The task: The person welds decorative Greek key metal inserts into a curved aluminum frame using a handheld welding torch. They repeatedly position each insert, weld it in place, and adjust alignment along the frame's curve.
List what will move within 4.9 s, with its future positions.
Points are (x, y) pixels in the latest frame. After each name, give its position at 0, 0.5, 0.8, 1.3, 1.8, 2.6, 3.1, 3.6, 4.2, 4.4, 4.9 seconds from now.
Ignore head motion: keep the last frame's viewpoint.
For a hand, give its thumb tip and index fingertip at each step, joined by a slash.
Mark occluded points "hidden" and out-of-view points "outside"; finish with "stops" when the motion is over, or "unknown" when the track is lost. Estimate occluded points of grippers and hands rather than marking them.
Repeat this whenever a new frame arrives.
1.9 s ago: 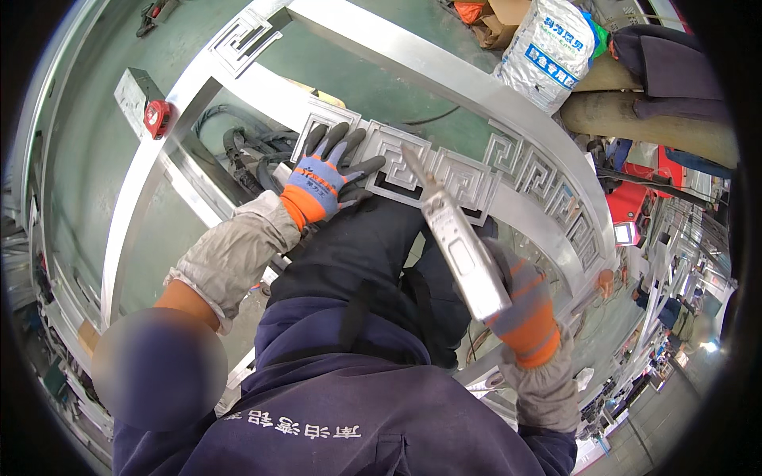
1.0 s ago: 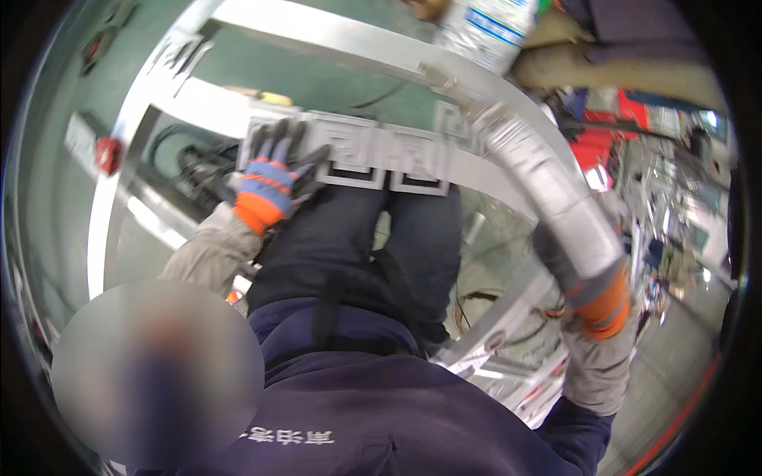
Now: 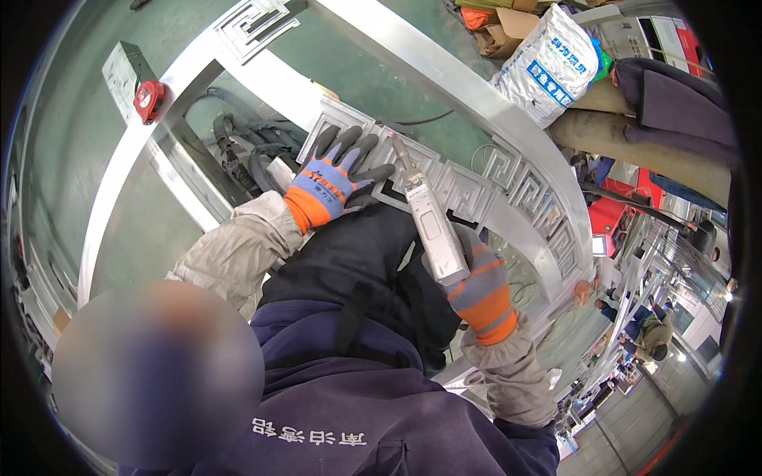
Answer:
handheld silver welding torch: (435, 231) (435, 233) (435, 233) (434, 233) (436, 232) (454, 244) (470, 261) (440, 241) (436, 234) stops
left hand: (373, 199)/(394, 167) (374, 198)/(395, 167) (373, 198)/(394, 167) (374, 198)/(395, 167) (374, 198)/(394, 167) (373, 195)/(396, 167) (371, 198)/(395, 166) (341, 195)/(357, 152) (339, 189)/(366, 170) (343, 191)/(365, 168) (361, 212)/(382, 169)
right hand: (434, 259)/(451, 228) (437, 260)/(451, 231) (435, 260)/(449, 231) (433, 259)/(445, 231) (437, 258)/(450, 232) (447, 272)/(465, 238) (460, 292)/(483, 257) (438, 269)/(452, 243) (433, 258)/(446, 235) stops

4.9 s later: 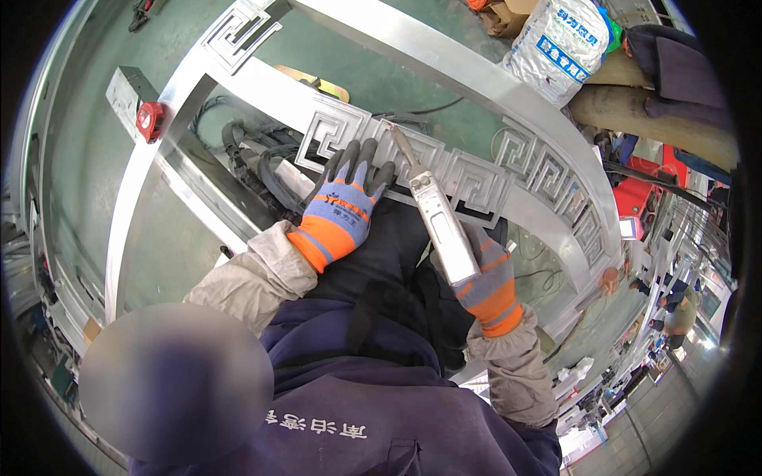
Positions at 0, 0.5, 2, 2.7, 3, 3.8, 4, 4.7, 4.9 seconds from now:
handheld silver welding torch: (443, 227) (443, 227) (522, 295) (565, 293) (584, 288) (494, 192) (476, 186) stops
Greek key metal insert strip: (401, 165) (400, 167) (407, 161) (446, 151) (417, 148) (408, 138) stops
left hand: (369, 209)/(387, 163) (369, 212)/(388, 161) (350, 189)/(374, 147) (350, 130)/(364, 113) (359, 100)/(366, 92) (283, 105)/(301, 73) (271, 126)/(292, 88) (306, 122)/(337, 83) (298, 125)/(327, 86)
right hand: (445, 252)/(456, 227) (445, 252)/(456, 228) (496, 331)/(554, 271) (536, 323)/(572, 284) (573, 319)/(564, 292) (506, 233)/(497, 211) (488, 220)/(480, 198) (487, 214)/(476, 203) (487, 212)/(475, 204)

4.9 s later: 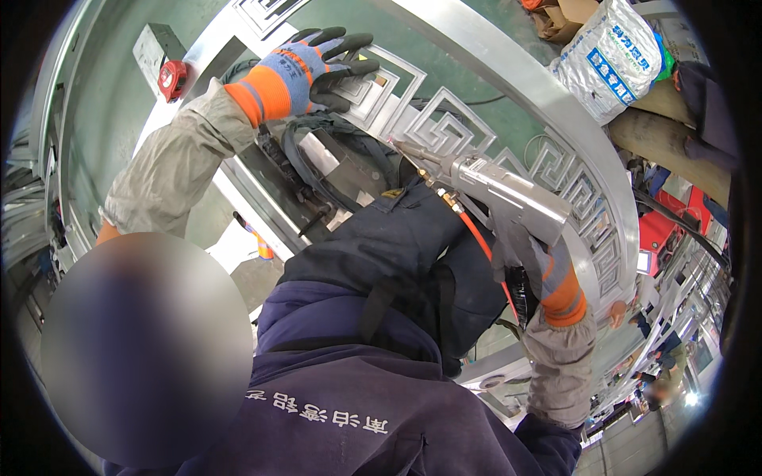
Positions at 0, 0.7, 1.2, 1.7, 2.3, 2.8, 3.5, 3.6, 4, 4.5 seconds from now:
handheld silver welding torch: (510, 193) (508, 195) (528, 203) (502, 197) (504, 199) (503, 200) (545, 217) (567, 223) (625, 207) (597, 153)
left hand: (329, 99)/(364, 63) (321, 105)/(347, 67) (320, 98)/(349, 64) (318, 104)/(346, 69) (324, 102)/(357, 66) (338, 101)/(368, 63) (324, 100)/(355, 65) (322, 101)/(354, 66) (339, 99)/(376, 61) (329, 106)/(370, 64)
right hand: (515, 227)/(504, 215) (517, 245)/(515, 217) (533, 247)/(523, 228) (517, 240)/(502, 223) (522, 243)/(505, 224) (511, 250)/(511, 223) (546, 267)/(545, 240) (563, 270)/(556, 244) (599, 244)/(618, 210) (570, 181)/(598, 171)

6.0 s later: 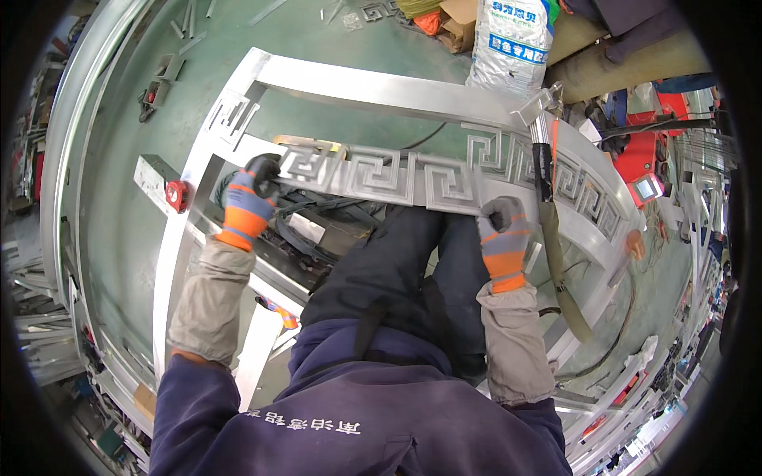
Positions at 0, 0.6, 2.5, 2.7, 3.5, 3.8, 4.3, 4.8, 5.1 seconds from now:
Greek key metal insert strip: (376, 175) (376, 182) (352, 131) (352, 131) (367, 135) stops
left hand: (274, 184)/(277, 163) (320, 217)/(315, 194) (330, 160)/(333, 177) (330, 161)/(334, 177) (332, 158)/(335, 175) (272, 141)/(265, 127) (282, 136)/(277, 129) (288, 144)/(275, 136) (287, 142)/(278, 136)
right hand: (485, 219)/(488, 212) (453, 231)/(458, 222) (385, 148)/(390, 150) (387, 146)/(391, 148) (391, 145)/(403, 146) stops

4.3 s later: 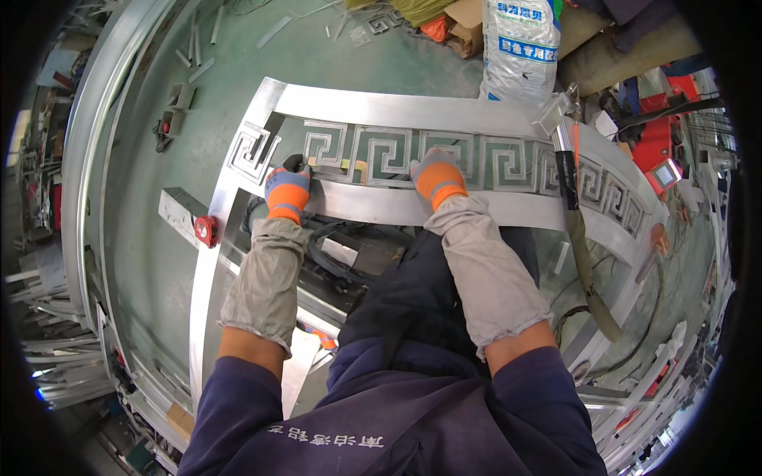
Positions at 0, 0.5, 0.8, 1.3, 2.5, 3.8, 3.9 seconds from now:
left hand: (306, 165)/(300, 158) (312, 171)/(298, 164) (311, 170)/(302, 164) (309, 167)/(301, 162) (312, 164)/(303, 156) (375, 177)/(361, 154) (377, 175)/(362, 151)
right hand: (415, 165)/(427, 166) (412, 167)/(425, 167) (413, 167)/(424, 167) (413, 166)/(429, 165) (414, 163)/(427, 167) (419, 174)/(427, 170) (440, 174)/(444, 167)

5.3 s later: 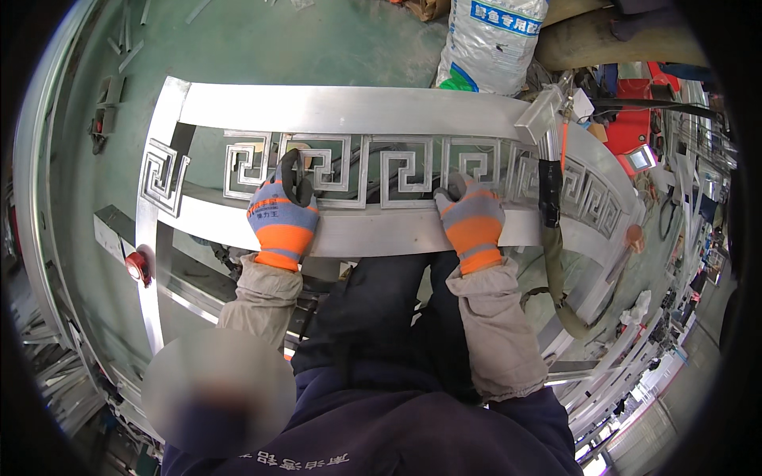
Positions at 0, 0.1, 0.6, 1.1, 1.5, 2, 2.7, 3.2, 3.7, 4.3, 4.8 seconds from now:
left hand: (300, 191)/(297, 153) (297, 192)/(296, 153) (298, 192)/(295, 153) (303, 191)/(293, 155) (305, 182)/(298, 150) (305, 184)/(298, 152) (311, 193)/(299, 154) (317, 193)/(303, 156) (323, 188)/(303, 157) stops
right hand: (442, 198)/(461, 178) (442, 197)/(461, 178) (442, 195)/(461, 175) (437, 190)/(453, 180) (443, 192)/(457, 185) (441, 190)/(460, 175) (445, 188)/(460, 176) (451, 185)/(468, 172) (385, 204)/(390, 193) (367, 183)/(390, 178) (367, 179)/(373, 164)

